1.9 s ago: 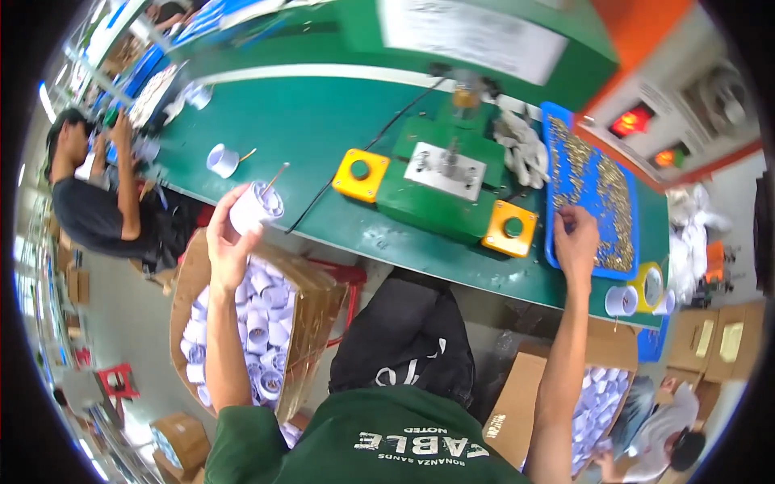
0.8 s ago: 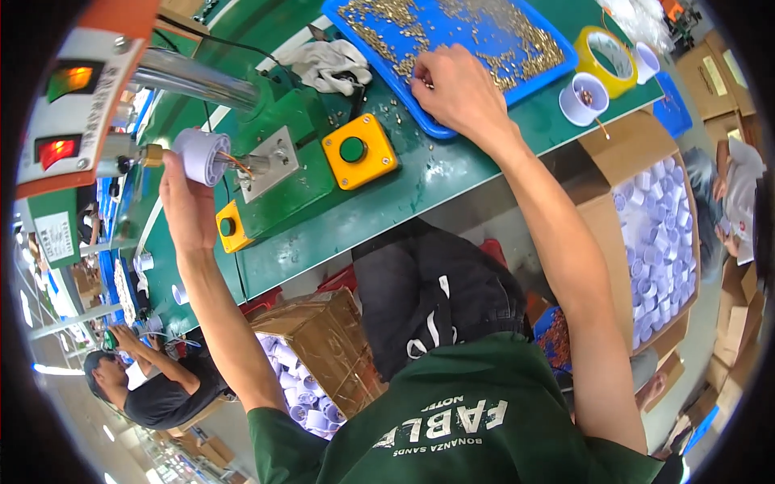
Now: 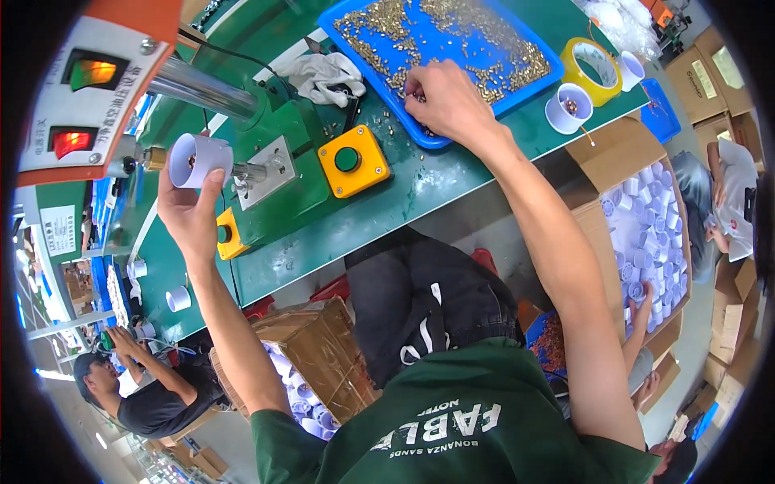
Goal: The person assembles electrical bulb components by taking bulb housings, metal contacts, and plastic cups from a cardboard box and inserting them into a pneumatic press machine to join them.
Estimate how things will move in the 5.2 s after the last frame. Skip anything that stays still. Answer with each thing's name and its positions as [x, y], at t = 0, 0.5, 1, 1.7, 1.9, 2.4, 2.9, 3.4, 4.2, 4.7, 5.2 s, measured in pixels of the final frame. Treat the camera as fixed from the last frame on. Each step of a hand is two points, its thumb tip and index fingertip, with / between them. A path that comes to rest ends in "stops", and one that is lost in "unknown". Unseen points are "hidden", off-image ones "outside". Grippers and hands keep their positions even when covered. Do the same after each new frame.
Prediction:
white plastic bulb housing with wires: [200, 161] [198, 161] [200, 156] [201, 157] [201, 163] [221, 168] stops
left hand: [214, 167]/[189, 139] [199, 165]/[190, 147] [163, 161]/[191, 137] [161, 165]/[184, 140] [191, 169]/[180, 146] [241, 212]/[217, 194] [252, 240]/[229, 234] [264, 238]/[227, 239] [273, 235]/[231, 232] [275, 231]/[231, 229] [277, 229]/[242, 232]
right hand: [416, 96]/[418, 93] [408, 95]/[415, 91] [410, 92]/[413, 88] [410, 91]/[411, 84] [418, 91]/[412, 86] [413, 97]/[403, 87] [388, 167]/[360, 156] [361, 131]/[335, 116] [250, 131]/[248, 117] [244, 140]/[229, 115] [391, 157]/[372, 143]

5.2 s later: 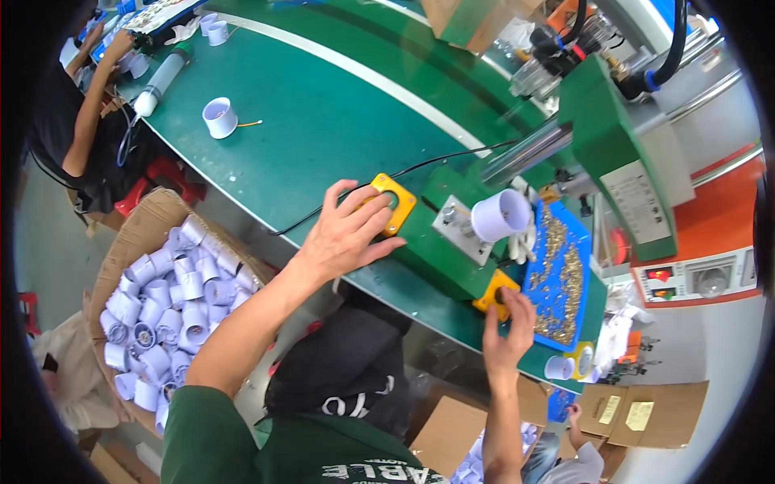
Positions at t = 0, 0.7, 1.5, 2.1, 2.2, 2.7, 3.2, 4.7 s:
white plastic bulb housing with wires: [500, 215] [500, 215] [502, 211] [250, 134] stops
white plastic bulb housing with wires: hidden hidden hidden hidden hidden hidden [187, 290] [486, 178]
left hand: [391, 243]/[385, 215] [396, 245]/[388, 212] [501, 238]/[502, 186] [270, 144]/[243, 117] [241, 157]/[217, 135] [190, 266]/[173, 247] [198, 302]/[180, 270] [471, 123]/[469, 130]
right hand: [492, 305]/[505, 295] [494, 304]/[511, 300] [511, 295]/[522, 291] [517, 295]/[524, 291] [519, 294]/[525, 290] [522, 294]/[525, 291] [519, 293]/[521, 291] [507, 286]/[510, 290]

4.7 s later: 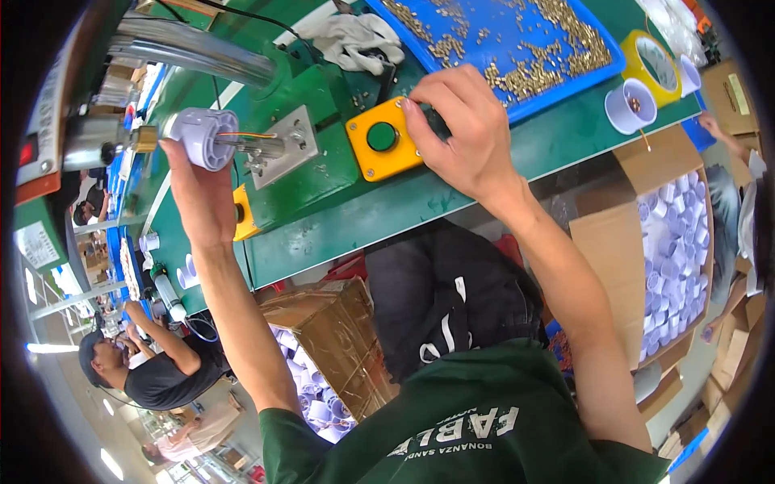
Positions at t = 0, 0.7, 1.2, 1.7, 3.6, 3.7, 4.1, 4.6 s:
white plastic bulb housing with wires: [203, 137] [224, 142] stops
left hand: [160, 145]/[193, 111] [216, 145]/[190, 112] [244, 222]/[232, 212] [248, 218]/[230, 219] [275, 206]/[242, 206] [275, 206]/[241, 206] [276, 205]/[243, 205] [277, 208]/[251, 209]
right hand: [413, 104]/[421, 102] [403, 116]/[414, 104] [391, 155]/[390, 136] [394, 142]/[401, 124] [266, 98]/[262, 94] [266, 101]/[261, 96] [270, 95]/[271, 88] [417, 116]/[399, 96]

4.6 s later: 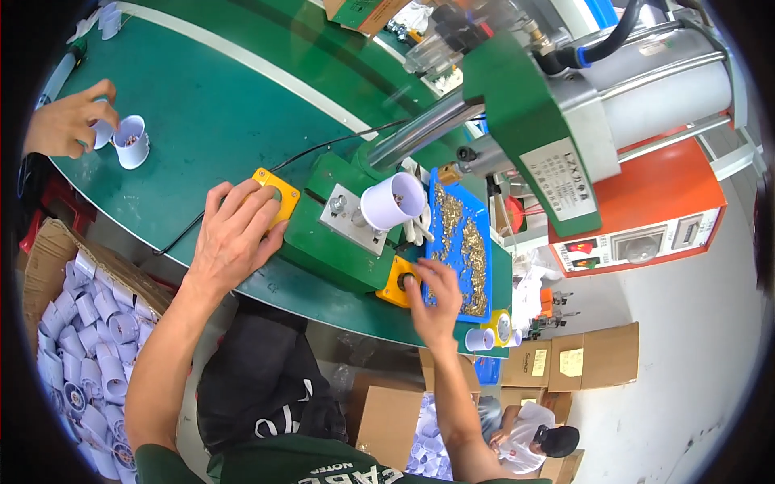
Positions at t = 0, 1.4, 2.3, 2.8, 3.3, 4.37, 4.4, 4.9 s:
white plastic bulb housing with wires: [392, 201] [392, 201] [124, 125] [134, 125] stops
white plastic bulb housing with wires: hidden hidden hidden hidden hidden [296, 124] [303, 126] [317, 113]
left hand: [274, 223]/[271, 203] [368, 231]/[364, 155] [136, 131]/[109, 110] [109, 328]/[94, 304] [138, 399]/[122, 367] [321, 110]/[325, 117] [333, 111]/[334, 120] [363, 108]/[357, 114]
right hand: [409, 277]/[417, 263] [425, 267]/[427, 261] [425, 267]/[427, 266] [437, 265]/[438, 262] [438, 263]/[440, 263] [426, 266]/[426, 266] stops

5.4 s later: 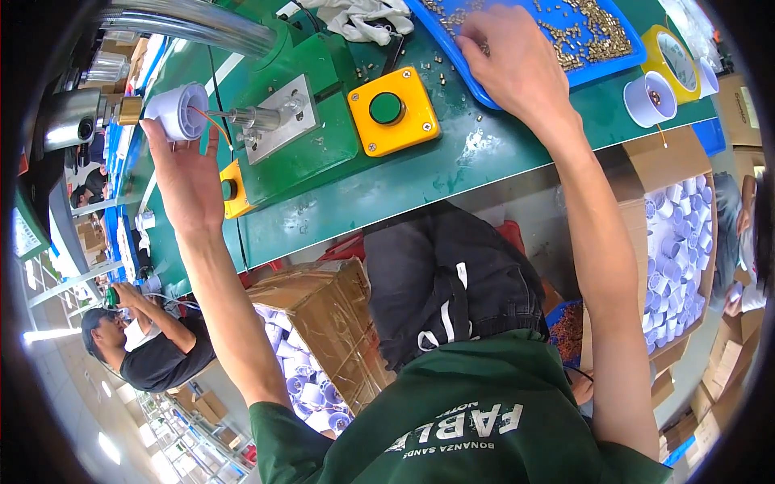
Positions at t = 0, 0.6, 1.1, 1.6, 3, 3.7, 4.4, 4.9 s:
white plastic bulb housing with wires: [178, 113] [191, 103] [188, 110] [193, 109] [219, 117] stops
left hand: [140, 126]/[166, 99] [142, 116]/[170, 86] [137, 124]/[165, 90] [201, 121]/[165, 90] [275, 202]/[236, 198] [279, 200]/[231, 195] [290, 197]/[237, 191] [297, 195]/[252, 186]
right hand: [474, 36]/[478, 35] [475, 33]/[479, 32] [474, 34]/[480, 35] [467, 34]/[472, 31] [433, 109]/[426, 86] [507, 39]/[505, 36] [247, 79]/[249, 62] [261, 68]/[261, 50]

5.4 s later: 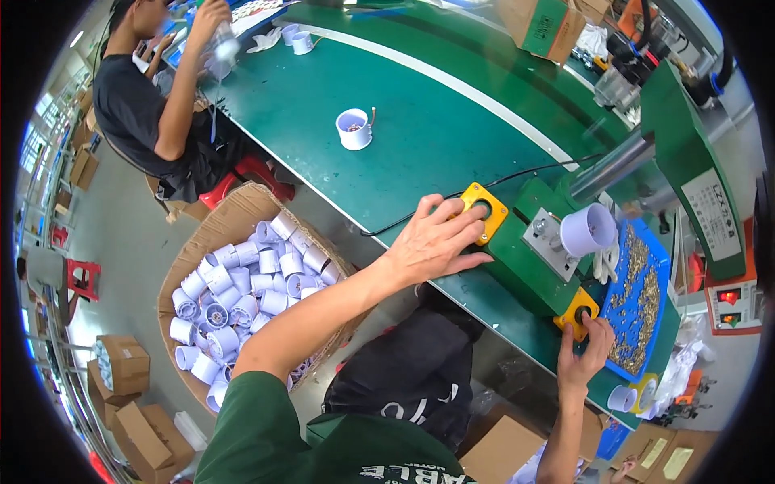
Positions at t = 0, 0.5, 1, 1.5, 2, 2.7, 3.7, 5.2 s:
white plastic bulb housing with wires: [589, 230] [589, 230] [596, 222] [434, 142] [306, 138] stops
white plastic bulb housing with wires: hidden hidden hidden hidden [311, 299] [308, 306] [527, 163] [561, 181]
left hand: [483, 260]/[478, 229] [510, 268]/[511, 208] [588, 270]/[592, 188] [448, 151]/[411, 122] [272, 156]/[254, 150] [312, 322]/[307, 291] [522, 135]/[528, 145] [568, 158]/[564, 152]

